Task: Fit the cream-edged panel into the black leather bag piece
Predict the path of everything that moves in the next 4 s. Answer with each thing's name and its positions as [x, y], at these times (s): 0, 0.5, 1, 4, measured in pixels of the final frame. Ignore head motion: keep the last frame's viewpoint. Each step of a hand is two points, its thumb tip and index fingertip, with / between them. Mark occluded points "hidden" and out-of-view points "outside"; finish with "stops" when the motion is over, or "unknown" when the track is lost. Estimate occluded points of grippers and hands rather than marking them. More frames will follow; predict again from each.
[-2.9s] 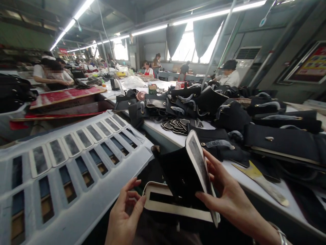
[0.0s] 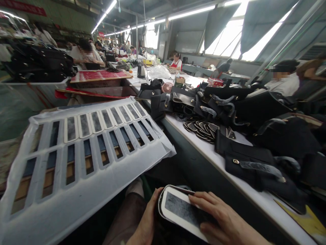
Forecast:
cream-edged oblong panel: [196, 216] [198, 218] [200, 226] [207, 226]
black leather bag piece: [181, 235] [187, 242] [185, 244] [198, 209]
left hand: [161, 188]/[172, 190] [158, 190]/[166, 188] [159, 190]/[169, 190] [155, 192]/[166, 193]
right hand: [206, 223]/[187, 201] [205, 225]/[188, 205] [206, 232]/[186, 206] [170, 212]/[166, 195]

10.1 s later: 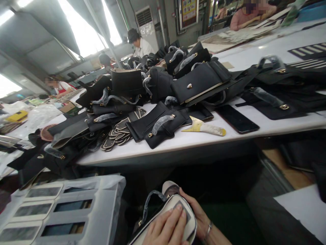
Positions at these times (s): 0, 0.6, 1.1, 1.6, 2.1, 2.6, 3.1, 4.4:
cream-edged oblong panel: [159, 233] [160, 232] [161, 231] [160, 239] outside outside outside [160, 244]
black leather bag piece: [150, 221] [155, 211] [154, 216] [152, 225] outside outside outside outside
right hand: [178, 189]/[169, 200] [176, 185]/[168, 196] [178, 194]/[175, 206] [186, 197]/[181, 205] [186, 224]/[184, 207] [192, 222]/[191, 206] [182, 211]/[189, 218] [179, 207]/[193, 211]

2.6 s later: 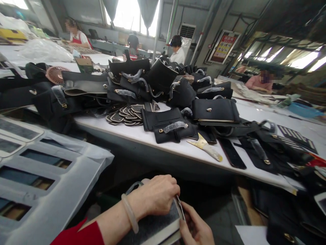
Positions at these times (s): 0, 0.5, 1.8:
cream-edged oblong panel: [152, 230] [146, 226] [149, 223]
black leather bag piece: [153, 238] [154, 237] [151, 230]
right hand: [180, 215]/[176, 204] [175, 203]/[174, 212] [179, 198]/[184, 206]

